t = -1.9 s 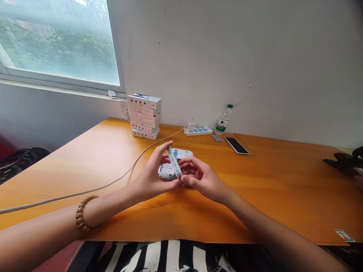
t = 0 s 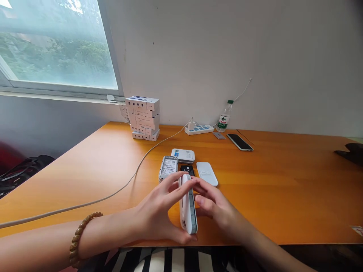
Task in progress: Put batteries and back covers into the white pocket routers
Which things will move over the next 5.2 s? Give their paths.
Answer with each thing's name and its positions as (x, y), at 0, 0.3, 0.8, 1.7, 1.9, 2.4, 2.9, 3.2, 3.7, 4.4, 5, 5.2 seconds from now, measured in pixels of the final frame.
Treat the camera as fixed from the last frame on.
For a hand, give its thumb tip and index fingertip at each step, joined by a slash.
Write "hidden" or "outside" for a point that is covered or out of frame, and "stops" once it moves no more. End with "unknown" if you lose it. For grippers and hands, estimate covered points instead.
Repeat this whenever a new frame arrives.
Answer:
white pocket router: (188, 205) (187, 204) (180, 210) (182, 220) (182, 220) (183, 217) (183, 218) (185, 222) (185, 226) (166, 166) stops
white router back cover: hidden hidden (199, 205) (208, 173) stops
black 3000mAh battery: hidden hidden hidden (186, 218) (186, 218) (185, 214) (183, 215) (183, 219) (186, 219) (188, 172) stops
left hand: (189, 237)/(195, 179) (187, 238)/(191, 177) (185, 255)/(185, 182) outside/(193, 200) (179, 271)/(193, 199) (181, 254)/(192, 195) (182, 240)/(193, 189) (183, 253)/(190, 186) (184, 258)/(190, 181) (168, 179)/(169, 152) (169, 185)/(171, 156) (169, 183)/(171, 156)
right hand: (192, 202)/(183, 175) (190, 205)/(176, 176) (196, 198)/(185, 190) (207, 162)/(206, 160) (206, 177)/(202, 159) (203, 183)/(200, 171) (186, 208)/(181, 201) (183, 195)/(180, 199) (188, 213)/(188, 200) (187, 167)/(183, 163) (189, 188)/(180, 166) (189, 188)/(180, 167)

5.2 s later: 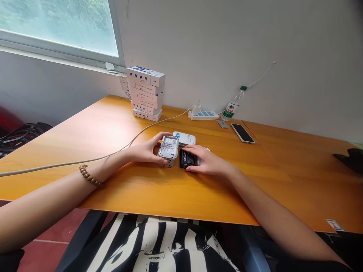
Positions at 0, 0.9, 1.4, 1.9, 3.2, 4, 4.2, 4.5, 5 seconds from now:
white pocket router: (185, 138) (184, 138) (185, 138) (185, 130) (187, 173) (190, 187) (189, 187) (188, 186) (187, 183)
left hand: (168, 163)/(172, 137) (156, 128)/(158, 138) (156, 130)/(157, 139) (182, 145)/(171, 115) (192, 161)/(189, 157) (197, 179)/(188, 174) (195, 180)/(186, 173) (194, 177)/(184, 172) (192, 173)/(183, 172)
right hand: (186, 169)/(180, 149) (191, 146)/(185, 139) (193, 147)/(187, 139) (199, 150)/(197, 135) (192, 185)/(179, 152) (199, 206)/(179, 159) (197, 209)/(176, 161) (196, 209)/(176, 158) (194, 208)/(178, 160)

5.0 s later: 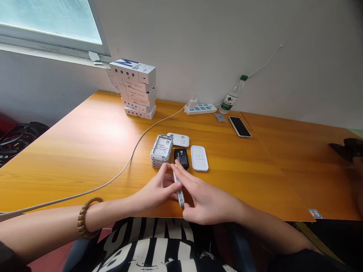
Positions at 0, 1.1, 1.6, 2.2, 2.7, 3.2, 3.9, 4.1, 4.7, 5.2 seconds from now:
white pocket router: (162, 147) (162, 147) (162, 147) (161, 148) (164, 145) (163, 143) (163, 136) stops
black 3000mAh battery: (181, 157) (181, 157) (181, 157) (180, 157) (181, 149) (182, 145) stops
white pocket router: (179, 188) (170, 186) (177, 199) (173, 194) (173, 194) (173, 194) (173, 194) (173, 194) (172, 193) (175, 188)
white router back cover: hidden (204, 157) (199, 157) (196, 164) (196, 164) (199, 157) (197, 149) (196, 149) stops
black 3000mAh battery: hidden (173, 184) (178, 197) (174, 192) (174, 192) (174, 192) (174, 192) (174, 192) (172, 191) (175, 188)
stack of open pocket routers: (161, 157) (161, 157) (161, 157) (160, 156) (163, 154) (163, 153) (162, 146) stops
left hand: (183, 180)/(176, 175) (177, 187)/(177, 169) (180, 193)/(182, 185) (167, 171)/(170, 149) (165, 168)/(169, 143) (164, 166)/(167, 142) (164, 156)/(166, 136) (163, 156)/(165, 135) (163, 158)/(164, 131) (175, 209)/(184, 180)
right hand: (185, 210)/(171, 164) (203, 157)/(202, 151) (200, 155)/(200, 147) (184, 173)/(177, 144) (180, 161)/(176, 139) (195, 165)/(191, 135) (196, 160)/(190, 134) (193, 159)/(188, 134) (172, 216)/(170, 181) (174, 205)/(168, 178)

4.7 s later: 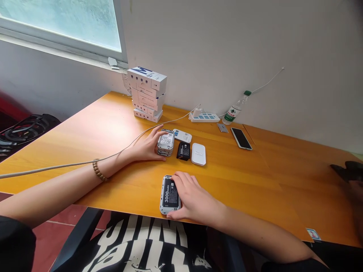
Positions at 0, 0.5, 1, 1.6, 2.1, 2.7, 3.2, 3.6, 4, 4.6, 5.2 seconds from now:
white pocket router: (171, 195) (174, 190) (175, 192) (176, 186) (177, 191) (161, 131) (165, 138) stops
black 3000mAh battery: (171, 193) (175, 190) (174, 191) (184, 165) (186, 146) stops
white pocket router: (182, 135) (182, 135) (182, 135) (182, 135) (182, 135) (182, 135) (182, 135) (182, 135) (179, 133) (173, 169) (172, 172)
left hand: (165, 160)/(168, 134) (172, 211)/(184, 183) (171, 210)/(176, 185) (172, 206)/(173, 181) (169, 214)/(185, 183) (161, 141)/(158, 124) (163, 149)/(164, 132) (164, 150)/(166, 133) (163, 145)/(163, 130) (178, 185)/(176, 148) (177, 192)/(182, 167)
right hand: (168, 218)/(169, 183) (172, 207)/(168, 180) (174, 183)/(178, 178) (189, 158)/(195, 158) (191, 140)/(188, 140) (184, 149)/(185, 143) (183, 157)/(182, 143) (190, 137)/(189, 132) (178, 140)/(176, 130) (172, 157)/(173, 154) (177, 178)/(173, 149)

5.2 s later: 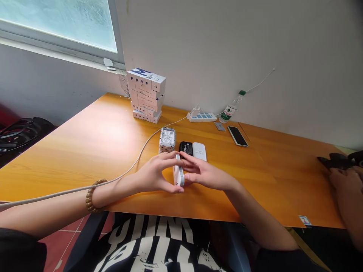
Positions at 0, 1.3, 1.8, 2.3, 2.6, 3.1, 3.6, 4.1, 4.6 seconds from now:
white pocket router: (179, 171) (178, 173) (179, 180) (181, 179) (181, 178) (181, 179) (183, 181) (184, 184) (183, 181)
white router back cover: hidden (186, 179) (207, 149) (201, 151) (200, 152) (204, 156) stops
left hand: (183, 190)/(187, 166) (182, 185)/(187, 165) (178, 197)/(182, 177) (173, 195)/(183, 173) (174, 198)/(184, 166) (176, 200)/(185, 157) (177, 204)/(187, 158) (179, 204)/(186, 156) (180, 200)/(187, 165)
right hand: (183, 177)/(176, 149) (183, 182)/(172, 162) (208, 144)/(206, 136) (203, 145)/(201, 141) (202, 144)/(200, 142) (184, 169)/(181, 168) (182, 165)/(181, 171) (188, 168)/(187, 173) (190, 169)/(193, 170)

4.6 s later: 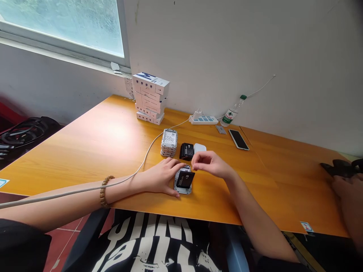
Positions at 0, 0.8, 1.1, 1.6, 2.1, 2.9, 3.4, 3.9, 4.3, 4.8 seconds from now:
white pocket router: (183, 181) (183, 179) (183, 180) (182, 179) (177, 148) (171, 137) stops
black 3000mAh battery: (185, 179) (196, 143) (193, 149) (191, 149) (190, 151) stops
left hand: (180, 200)/(187, 166) (179, 199)/(188, 167) (179, 200)/(188, 167) (179, 199)/(188, 167) (173, 163)/(174, 139) (167, 146)/(168, 131) (167, 152)/(166, 126) (167, 156)/(166, 128) (167, 157)/(166, 128) (165, 159)/(169, 130)
right hand: (191, 169)/(194, 170) (201, 139)/(201, 140) (195, 140)/(194, 140) (193, 140)/(195, 143) (191, 145)/(190, 145) (185, 158)/(184, 141) (187, 159)/(187, 141) stops

